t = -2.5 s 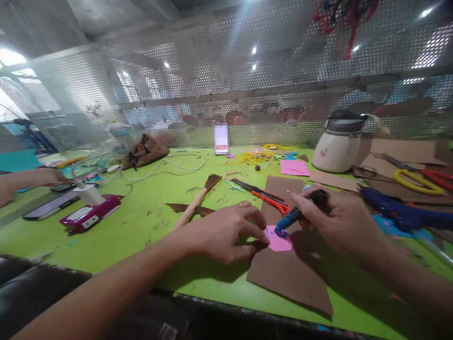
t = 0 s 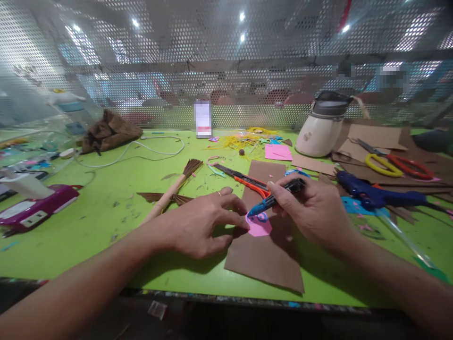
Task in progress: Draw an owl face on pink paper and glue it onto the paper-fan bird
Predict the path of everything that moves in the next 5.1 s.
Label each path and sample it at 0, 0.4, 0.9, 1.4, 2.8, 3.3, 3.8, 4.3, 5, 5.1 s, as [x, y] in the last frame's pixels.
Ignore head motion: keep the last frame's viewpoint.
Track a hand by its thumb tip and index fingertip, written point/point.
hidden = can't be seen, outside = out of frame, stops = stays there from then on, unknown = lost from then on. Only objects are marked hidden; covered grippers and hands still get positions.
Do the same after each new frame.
black pen with blue paint-coated tip: [276, 198] [278, 196] [276, 197] [275, 197] [280, 195] [283, 193] [315, 167] [327, 158] [316, 165] [331, 157]
right hand: [269, 187]/[272, 199] [271, 184]/[275, 200] [269, 185]/[273, 201] [268, 185]/[272, 201] [273, 182]/[281, 203] [277, 178]/[282, 199] [320, 145]/[316, 170] [331, 138]/[339, 159] [313, 147]/[327, 168] [334, 138]/[341, 163]

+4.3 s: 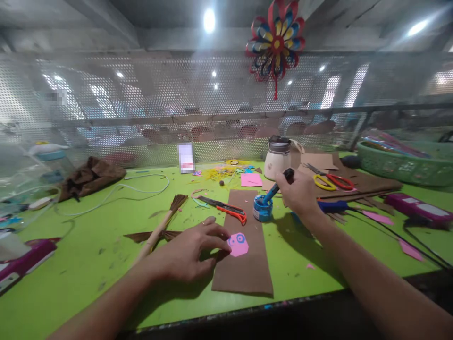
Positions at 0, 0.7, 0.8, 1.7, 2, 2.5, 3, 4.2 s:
black pen with blue paint-coated tip: [278, 186] [273, 192] [280, 185] [247, 221] [246, 221] [246, 221] [248, 220] [250, 219]
right hand: [277, 173]/[285, 186] [269, 179]/[280, 193] [278, 174]/[286, 189] [242, 210]/[247, 222] [241, 212]/[247, 223] [240, 211]/[246, 222] [242, 209]/[250, 224] [243, 206]/[256, 226]

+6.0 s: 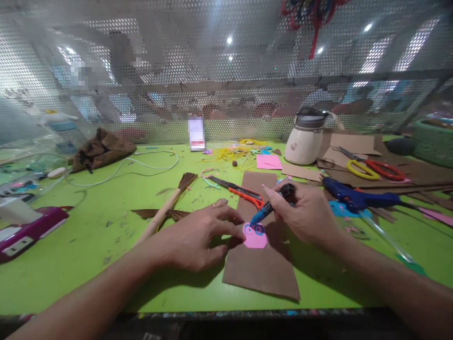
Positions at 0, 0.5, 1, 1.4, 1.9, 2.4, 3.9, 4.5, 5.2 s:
right hand: [265, 190]/[279, 211] [264, 191]/[276, 212] [266, 191]/[273, 209] [265, 195]/[272, 210] [268, 194]/[271, 206] [272, 199]/[273, 207] [272, 196]/[275, 207] [270, 197]/[270, 207] [269, 197]/[270, 209]

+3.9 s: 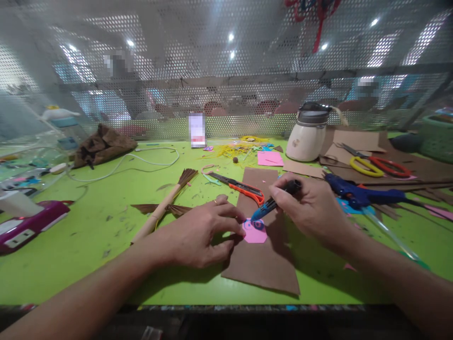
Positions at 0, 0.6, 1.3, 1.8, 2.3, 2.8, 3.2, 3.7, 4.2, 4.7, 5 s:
black pen with blue paint-coated tip: [276, 201] [274, 202] [274, 203] [275, 203] [278, 203] [277, 203] [279, 202] [318, 157] [299, 169] [315, 160] [331, 152]
right hand: [272, 190]/[275, 202] [270, 192]/[270, 203] [269, 192]/[270, 204] [270, 191]/[274, 204] [273, 189]/[279, 202] [272, 189]/[277, 202] [274, 187]/[279, 201] [329, 136]/[325, 158] [293, 158]/[305, 173] [324, 141]/[327, 160] [346, 129]/[344, 151]

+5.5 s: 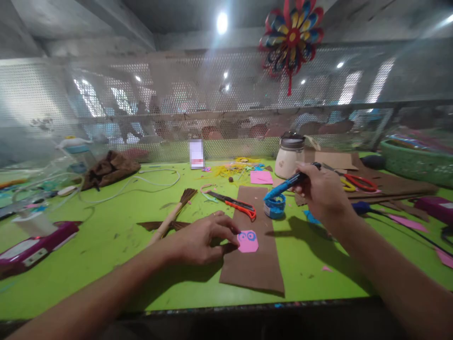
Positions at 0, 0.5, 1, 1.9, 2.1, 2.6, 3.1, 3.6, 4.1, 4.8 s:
black pen with blue paint-coated tip: [292, 181] [267, 210] [264, 214] [264, 218] [266, 214] [265, 214] [264, 216] [265, 213] [264, 217] [264, 218]
right hand: [296, 164]/[299, 175] [262, 192]/[270, 209] [259, 203]/[264, 214] [258, 206]/[262, 218] [260, 203]/[265, 215] [259, 205]/[263, 215] [258, 206]/[263, 216] [258, 203]/[265, 215] [257, 206]/[263, 217] [256, 208]/[262, 219]

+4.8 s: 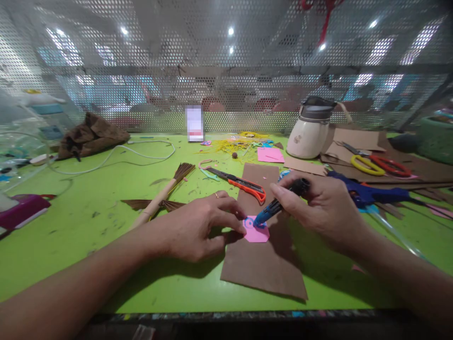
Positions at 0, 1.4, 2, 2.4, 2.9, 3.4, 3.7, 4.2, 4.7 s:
left hand: [237, 237]/[252, 241] [235, 237]/[251, 241] [236, 237]/[250, 241] [236, 237]/[250, 243] [235, 237]/[250, 242] [233, 237]/[250, 241] [224, 237]/[251, 241] [231, 237]/[250, 242] [225, 237]/[250, 241]
right hand: [271, 189]/[276, 204] [273, 188]/[279, 202] [272, 190]/[279, 206] [272, 191]/[275, 205] [279, 181]/[282, 198] [271, 193]/[271, 205] [271, 194]/[273, 207] stops

